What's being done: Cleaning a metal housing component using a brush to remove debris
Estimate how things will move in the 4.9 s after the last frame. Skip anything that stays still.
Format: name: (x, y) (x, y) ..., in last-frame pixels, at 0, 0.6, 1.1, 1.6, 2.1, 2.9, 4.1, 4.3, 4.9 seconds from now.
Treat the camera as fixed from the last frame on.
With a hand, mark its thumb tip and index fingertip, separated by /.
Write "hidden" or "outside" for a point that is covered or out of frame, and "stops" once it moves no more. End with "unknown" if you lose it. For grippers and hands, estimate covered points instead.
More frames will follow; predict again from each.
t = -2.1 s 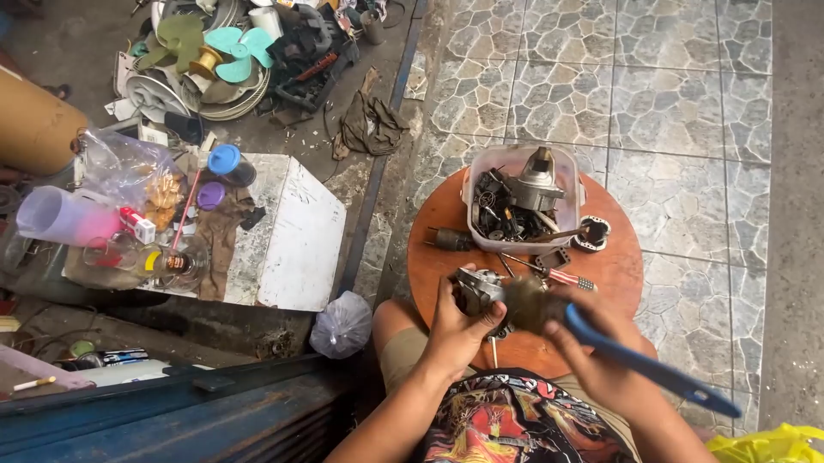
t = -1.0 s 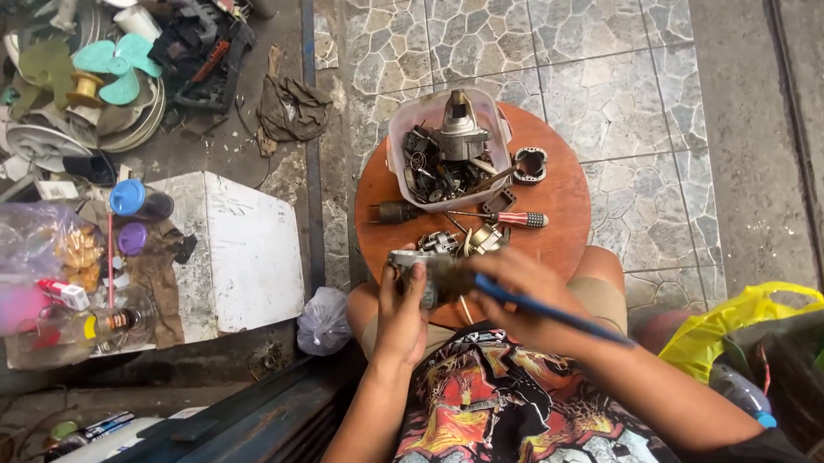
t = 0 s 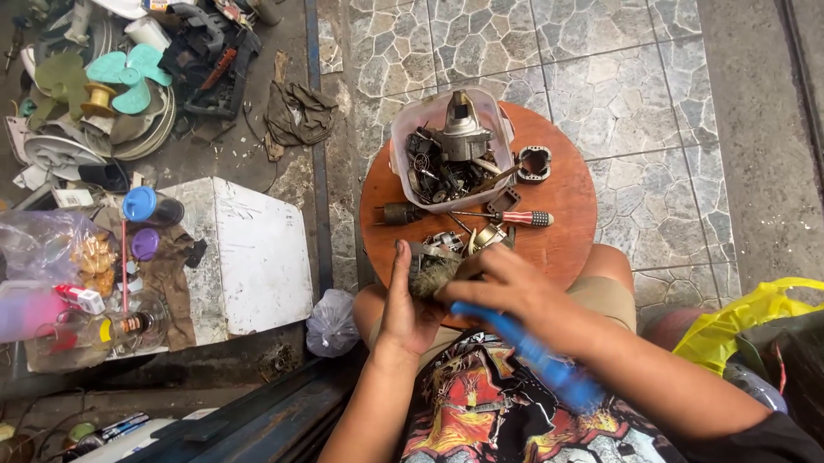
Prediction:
blue-handled paintbrush: (500, 324) (489, 307) (485, 301) (481, 305) (491, 296) (505, 302) (552, 269) (546, 260) (544, 274)
squarish grey metal gear housing: (427, 270) (440, 254) (450, 254) (450, 260) (452, 260) (444, 265) (435, 268) (440, 268) (447, 278)
left hand: (398, 243)/(441, 247) (443, 293)/(430, 227) (437, 275)/(440, 230) (447, 283)/(446, 240) (449, 275)/(449, 241) (455, 297)/(434, 236) (468, 314)/(445, 233) (463, 308)/(441, 229) (475, 328)/(438, 236)
right hand: (460, 309)/(436, 287) (457, 302)/(441, 272) (461, 303)/(443, 278) (461, 307)/(445, 286) (457, 304)/(447, 282) (465, 303)/(454, 272) (488, 269)/(483, 239) (484, 257)/(481, 229) (477, 267)/(474, 240)

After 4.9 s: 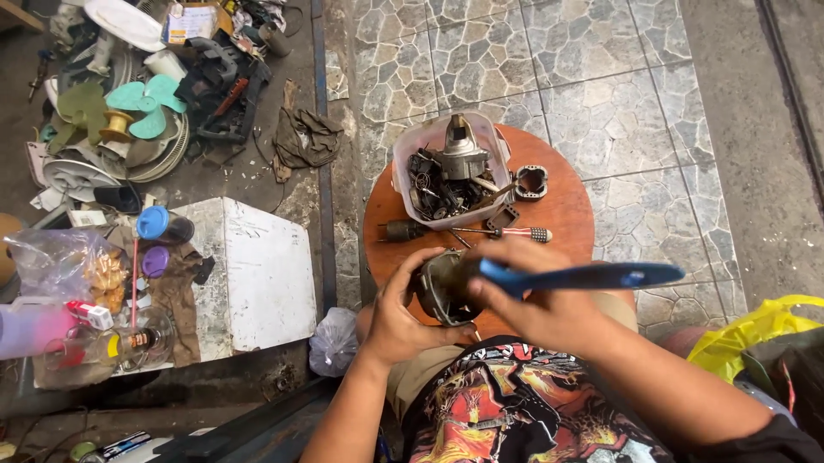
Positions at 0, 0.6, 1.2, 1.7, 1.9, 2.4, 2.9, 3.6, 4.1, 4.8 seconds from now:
blue-handled paintbrush: (536, 280) (534, 294) (545, 259) (547, 257) (545, 278) (543, 283) (548, 278) (539, 255) (526, 262) (538, 268)
right hand: (472, 276)/(468, 250) (468, 295)/(460, 268) (488, 268)/(484, 238) (480, 264)/(482, 235) (482, 283)/(474, 255) (478, 293)/(469, 265) (490, 288)/(479, 261) (465, 265)/(466, 233) (461, 270)/(462, 240) (474, 285)/(470, 254)

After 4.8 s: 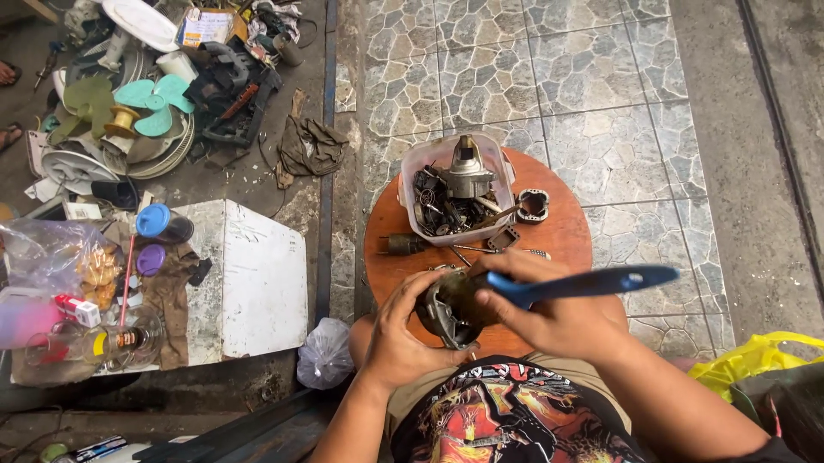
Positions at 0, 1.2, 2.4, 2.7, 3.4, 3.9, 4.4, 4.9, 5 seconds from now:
blue-handled paintbrush: (543, 289) (528, 291) (523, 310) (531, 315) (540, 288) (532, 320) (528, 307) (542, 285) (544, 289)
right hand: (480, 303)/(477, 271) (475, 301)/(470, 278) (468, 309)/(465, 288) (473, 320)/(467, 294) (475, 297)/(473, 270) (466, 319)/(464, 295) (468, 313)/(466, 290) (488, 290)/(487, 266) (483, 292)/(481, 271)

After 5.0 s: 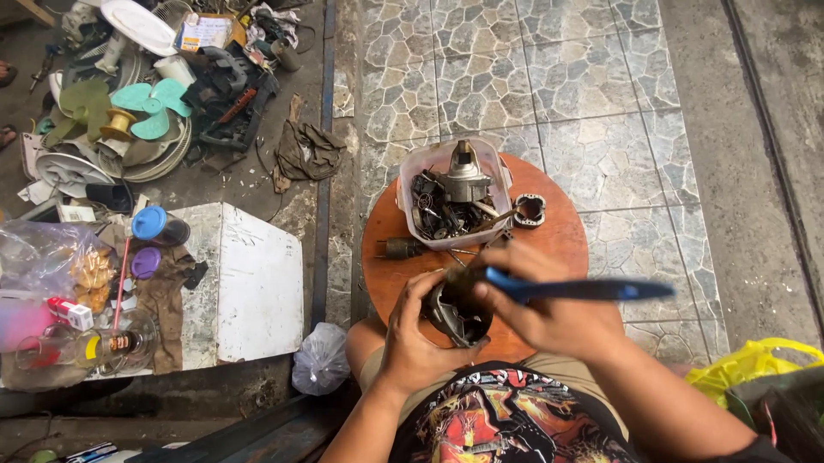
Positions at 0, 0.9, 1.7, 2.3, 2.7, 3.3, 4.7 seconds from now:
blue-handled paintbrush: (541, 289) (525, 313) (537, 289) (537, 304) (520, 303) (531, 307) (547, 289)
squarish grey metal gear housing: (455, 310) (451, 308) (442, 309) (447, 309) (443, 305) (438, 297) (436, 298)
left hand: (485, 343)/(444, 276) (479, 338)/(445, 279) (470, 344)/(429, 275) (474, 345)/(437, 273) (471, 337)/(437, 272) (460, 326)/(422, 264) (465, 341)/(418, 265)
right hand: (480, 292)/(478, 272) (469, 315)/(462, 292) (479, 296)/(476, 272) (482, 306)/(474, 277) (464, 307)/(460, 277) (457, 313)/(449, 287) (483, 280)/(479, 254)

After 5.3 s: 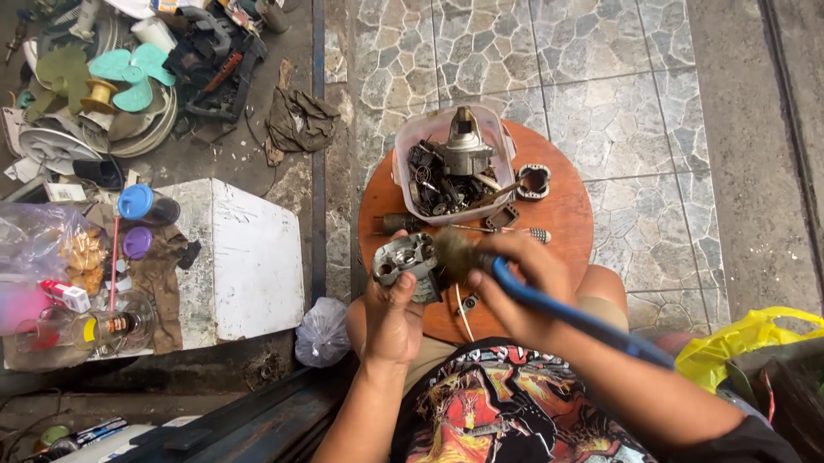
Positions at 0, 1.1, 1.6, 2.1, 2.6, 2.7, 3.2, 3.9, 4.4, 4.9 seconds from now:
blue-handled paintbrush: (541, 302) (536, 324) (530, 307) (537, 295) (529, 308) (538, 286) (539, 283) (538, 311) (538, 317) (547, 292)
left hand: (411, 276)/(406, 235) (389, 272)/(394, 242) (375, 268)/(395, 239) (354, 252)/(400, 237) (359, 253)/(405, 230) (366, 254)/(414, 229) (355, 253)/(399, 228) (382, 249)/(383, 235) (405, 261)/(384, 250) (410, 280)/(386, 264)
right hand: (475, 272)/(477, 247) (474, 296)/(470, 271) (469, 294)/(466, 267) (470, 280)/(466, 256) (459, 291)/(453, 272) (470, 264)/(467, 238) (471, 271)/(473, 243) (458, 291)/(457, 269) (471, 300)/(465, 282) (470, 277)/(464, 255)

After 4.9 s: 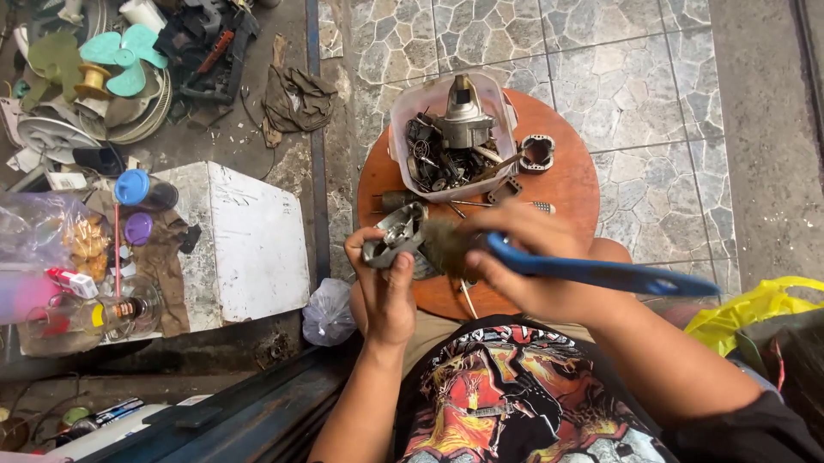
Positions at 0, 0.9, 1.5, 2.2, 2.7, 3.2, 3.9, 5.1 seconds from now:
blue-handled paintbrush: (548, 266) (547, 231) (555, 178) (553, 180) (521, 259) (531, 252) (509, 282) (551, 234)
squarish grey metal gear housing: (402, 239) (391, 238) (415, 253) (406, 247) (396, 250) (396, 247) (404, 244) (380, 251)
left hand: (408, 258)/(384, 243) (421, 268)/(373, 236) (450, 288)/(400, 247) (434, 287)/(386, 237) (361, 232)/(389, 214) (361, 230)/(379, 209) (379, 230)/(395, 214) (332, 229)/(394, 207)
right hand: (468, 254)/(461, 230) (473, 252)/(464, 227) (477, 177)/(471, 153) (479, 187)/(474, 166) (458, 259)/(444, 242) (472, 250)/(457, 232) (447, 272)/(428, 261) (479, 221)/(481, 192)

